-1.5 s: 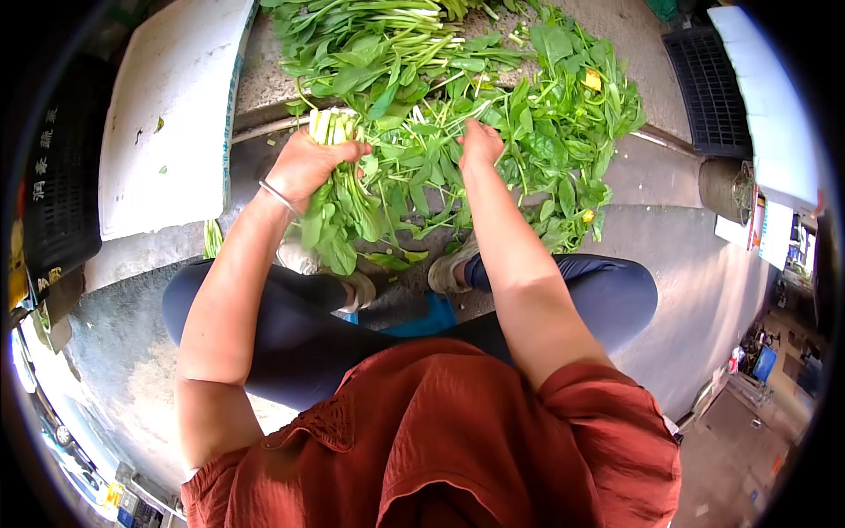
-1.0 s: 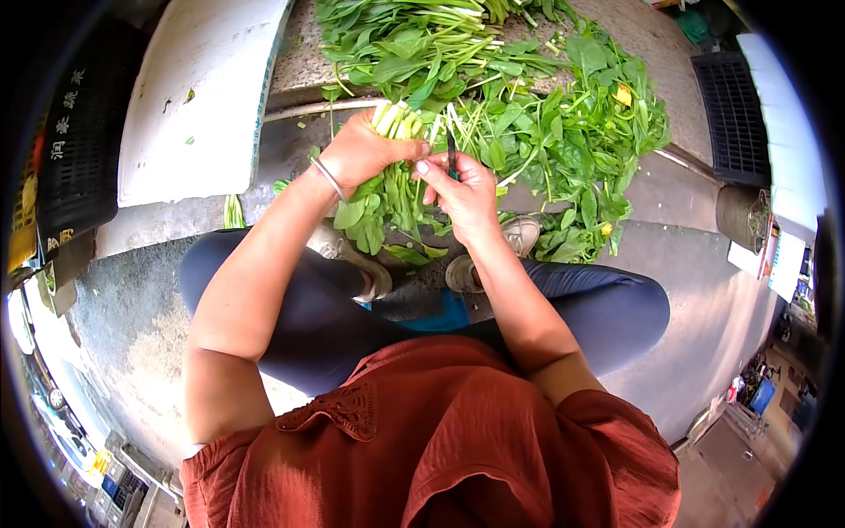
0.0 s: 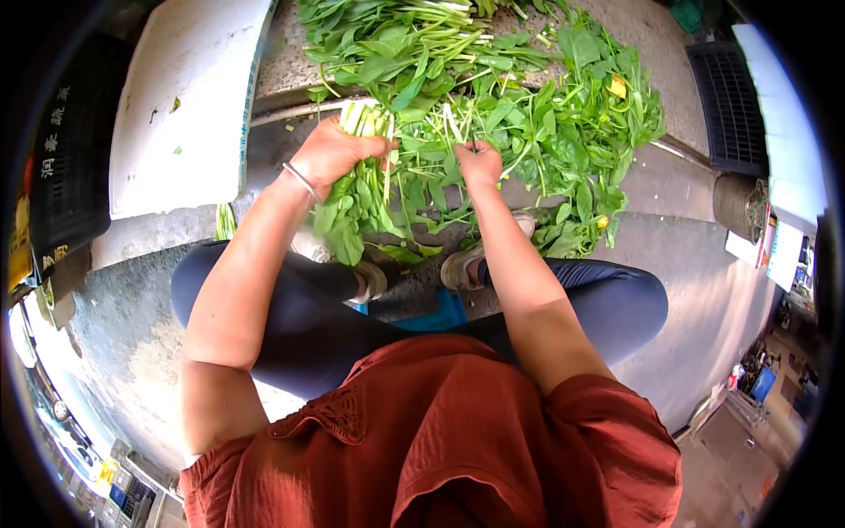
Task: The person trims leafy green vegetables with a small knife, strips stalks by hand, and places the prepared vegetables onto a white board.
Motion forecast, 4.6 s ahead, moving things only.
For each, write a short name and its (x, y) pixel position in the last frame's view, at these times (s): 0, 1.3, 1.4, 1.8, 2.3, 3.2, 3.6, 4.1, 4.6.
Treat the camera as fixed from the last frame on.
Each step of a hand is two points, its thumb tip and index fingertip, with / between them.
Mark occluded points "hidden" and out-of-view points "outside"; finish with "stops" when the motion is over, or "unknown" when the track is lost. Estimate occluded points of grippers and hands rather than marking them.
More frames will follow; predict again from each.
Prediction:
small green-handled knife: (473, 145) (439, 170) (440, 164) (436, 180) (440, 173) (447, 157) (465, 116) (484, 73) (499, 40)
large bunch of leafy greens: (359, 177) (381, 177) (380, 177) (360, 200) (365, 175) (377, 181) (369, 177) (358, 169) (376, 161)
left hand: (388, 146)/(390, 130) (407, 166)/(404, 139) (405, 166)/(404, 139) (391, 196)/(395, 171) (398, 159)/(395, 140) (403, 159)/(412, 122) (400, 152)/(406, 114) (388, 144)/(388, 118) (401, 148)/(396, 120)
right hand: (455, 142)/(466, 149) (427, 137)/(409, 129) (430, 140)/(413, 137) (427, 163)/(408, 164) (461, 37)/(469, 53) (445, 120)/(420, 118) (454, 34)/(457, 37) (447, 33)/(456, 37) (465, 44)/(469, 47)

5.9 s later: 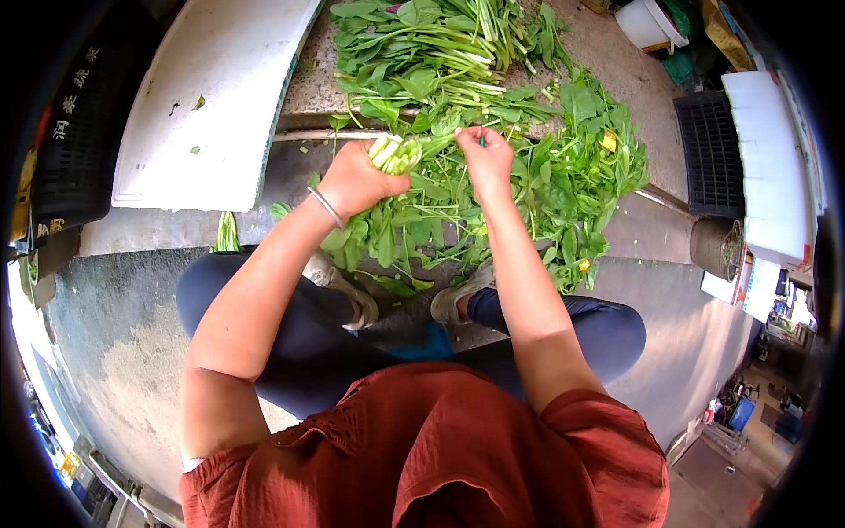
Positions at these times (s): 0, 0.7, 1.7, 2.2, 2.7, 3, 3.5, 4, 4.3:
small green-handled knife: (482, 139) (447, 168) (444, 133) (460, 203) (459, 201) (460, 205) (475, 156) (447, 147) (421, 165)
large bunch of leafy greens: (383, 195) (390, 208) (346, 179) (404, 190) (405, 196) (404, 197) (397, 217) (383, 224) (377, 220)
left hand: (409, 183)/(406, 164) (416, 198)/(422, 168) (385, 189)/(393, 156) (414, 213)/(424, 181) (408, 216)/(417, 191) (406, 219)/(414, 195) (414, 221)/(423, 192) (413, 207)/(416, 166) (406, 210)/(407, 160)
right hand: (458, 131)/(462, 134) (445, 156)/(431, 148) (418, 135)/(423, 129) (451, 164)/(434, 155) (451, 174)/(432, 162) (449, 176)/(431, 163) (453, 155)/(447, 155) (423, 159)/(419, 162) (387, 182)/(403, 154)

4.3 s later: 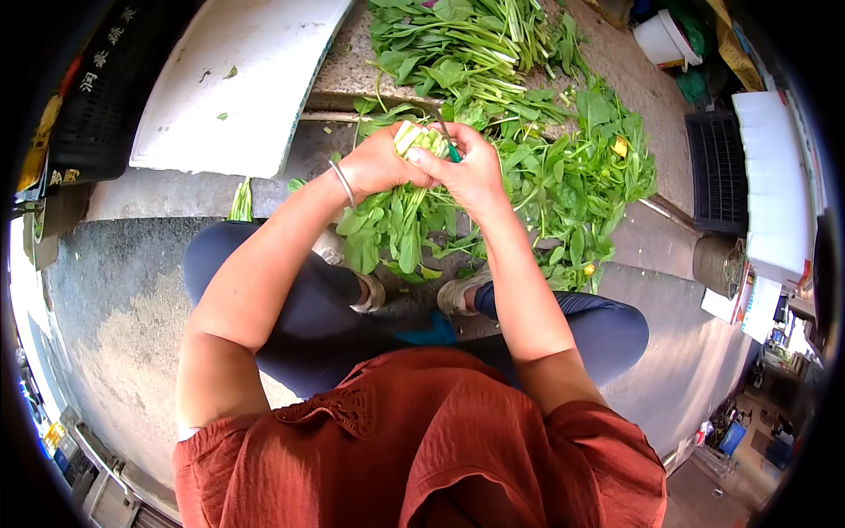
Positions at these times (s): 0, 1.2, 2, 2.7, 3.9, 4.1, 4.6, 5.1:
small green-handled knife: (449, 141) (454, 183) (417, 195) (403, 227) (533, 115) (551, 90) (536, 67) (544, 52)
large bunch of leafy greens: (400, 193) (241, 77) (253, 66) stops
single slender leafy vegetable: (242, 201) (242, 201) (242, 201) (236, 208) (166, 144) stops
left hand: (431, 182)/(435, 138) (265, 91)/(291, 63) (224, 191)/(209, 188) (248, 209)/(242, 206) (417, 146)/(410, 117) (432, 108)/(420, 86) (461, 109)/(454, 89) (463, 101)/(454, 82)
right hand: (417, 152)/(432, 131) (435, 185)/(436, 178) (398, 198)/(399, 188) (381, 230)/(384, 214) (534, 94)/(527, 92) (540, 72)/(538, 72) (518, 66)/(534, 62) (513, 33)/(530, 38)

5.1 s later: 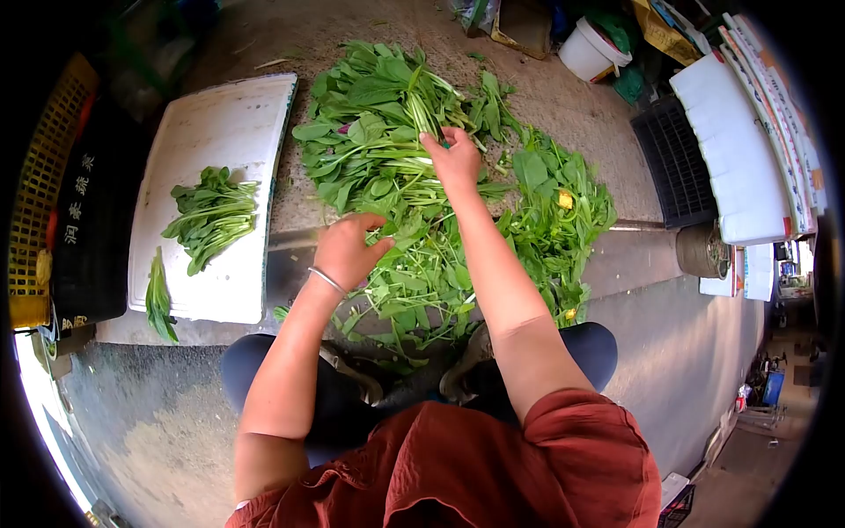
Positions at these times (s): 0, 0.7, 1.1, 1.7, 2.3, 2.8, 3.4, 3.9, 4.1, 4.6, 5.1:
small green-handled knife: (461, 142) (461, 121) (438, 217) (423, 241) (431, 236) hidden hidden hidden (464, 101) (460, 135) (441, 212)
small bunch of leafy greens: (422, 108) (412, 70) (354, 236) (388, 254) (387, 252) (371, 248) (360, 245) (347, 232) (327, 224) (336, 227) (374, 229)
handful of untrimmed leafy greens: hidden hidden hidden hidden hidden (422, 112) (431, 104) (405, 39) (397, 95) (395, 100) hidden
left hand: (388, 241)/(377, 221) (380, 239)/(370, 221) (393, 245)/(398, 215) (408, 249)/(405, 229) (407, 250)/(402, 235) (386, 229)/(388, 222) (376, 222)/(378, 216) (356, 209)/(360, 201) (335, 201)/(340, 194) (360, 212)/(350, 205) (399, 236)/(385, 222)
right hand: (424, 137)/(444, 133) (434, 114)/(431, 117) (407, 238)/(405, 227) (427, 245)/(419, 218) (430, 242)/(422, 227) (443, 155)/(459, 137) (459, 144)/(469, 135) (427, 80)/(444, 58) (436, 119)/(460, 92) (437, 134)/(440, 139) (413, 209)/(408, 211)

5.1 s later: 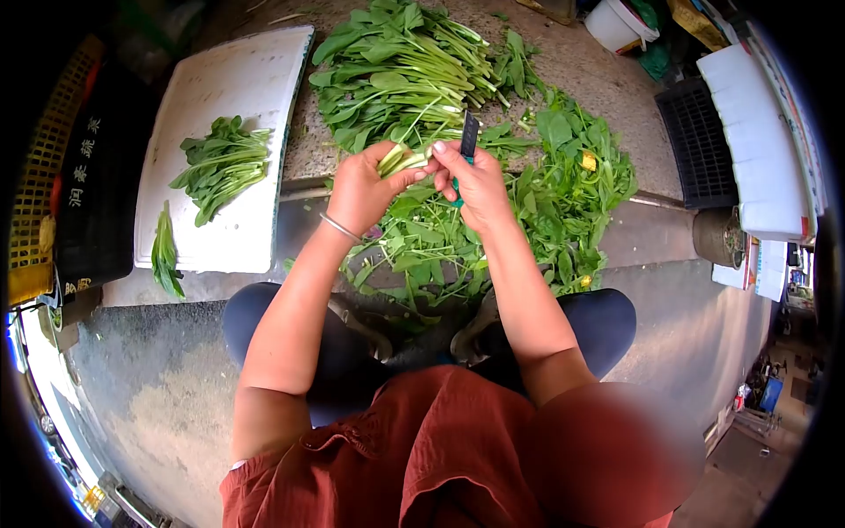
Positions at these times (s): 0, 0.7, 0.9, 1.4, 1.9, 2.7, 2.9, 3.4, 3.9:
small green-handled knife: (466, 153) (460, 177) (457, 156) (480, 175) (472, 190) (444, 232) (445, 187) (471, 63) (479, 81)
small bunch of leafy greens: (395, 169) (387, 177) (397, 174) (368, 166) (339, 168) (285, 145) (368, 176) (350, 176) (340, 162)
left hand: (421, 176)/(407, 162) (423, 171)/(418, 171) (428, 181)/(424, 176) (396, 159)/(393, 160) (363, 160)/(353, 163) (311, 124)/(312, 140) (389, 168)/(373, 167) (371, 138)/(384, 153) (378, 157)/(380, 126)
right hand: (438, 148)/(431, 152) (457, 155)/(441, 148) (429, 162)/(422, 158) (452, 186)/(453, 192) (446, 202)/(455, 203) (427, 240)/(438, 231) (417, 204)/(423, 197) (457, 64)/(461, 66) (446, 87)/(451, 81)

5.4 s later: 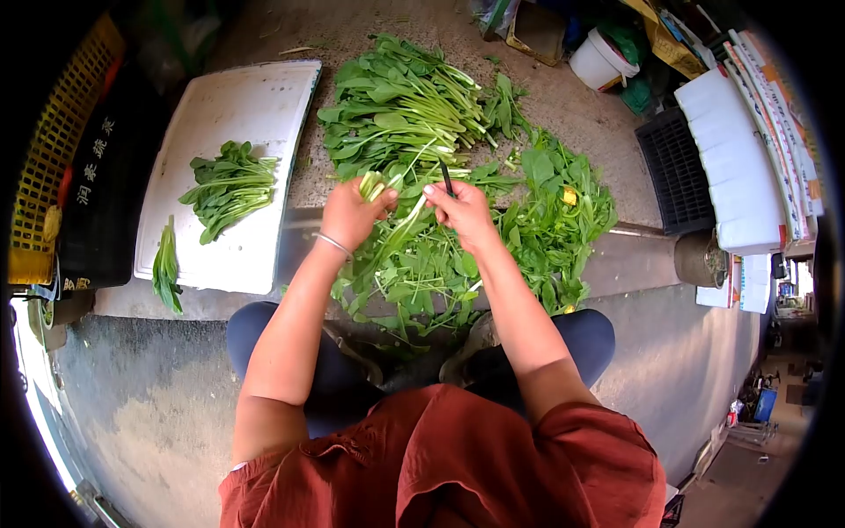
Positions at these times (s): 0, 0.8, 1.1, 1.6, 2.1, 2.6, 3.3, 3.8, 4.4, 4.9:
small green-handled knife: (448, 183) (458, 123) (461, 124) (494, 102) (512, 59) (465, 217) (451, 214) (445, 240) (445, 244) (450, 239)
small bunch of leafy greens: (371, 198) (366, 192) (367, 194) (368, 193) (352, 183) (381, 211) (399, 236) (392, 221) (390, 231) (395, 232)
left hand: (395, 193)/(387, 193) (389, 193)/(385, 188) (389, 194)/(386, 190) (392, 193)/(386, 190) (375, 176)/(371, 180) (401, 210)/(394, 204) (422, 248)/(422, 241) (414, 222)/(413, 217) (419, 223)/(419, 217) (423, 229)/(418, 219)
right hand: (427, 189)/(427, 193) (449, 122)/(455, 112) (448, 124)/(457, 117) (470, 93)/(472, 94) (487, 45)/(488, 41) (440, 230)/(437, 216) (427, 230)/(425, 213) (442, 208)/(429, 224) (440, 214)/(419, 211) (446, 218)/(430, 211)

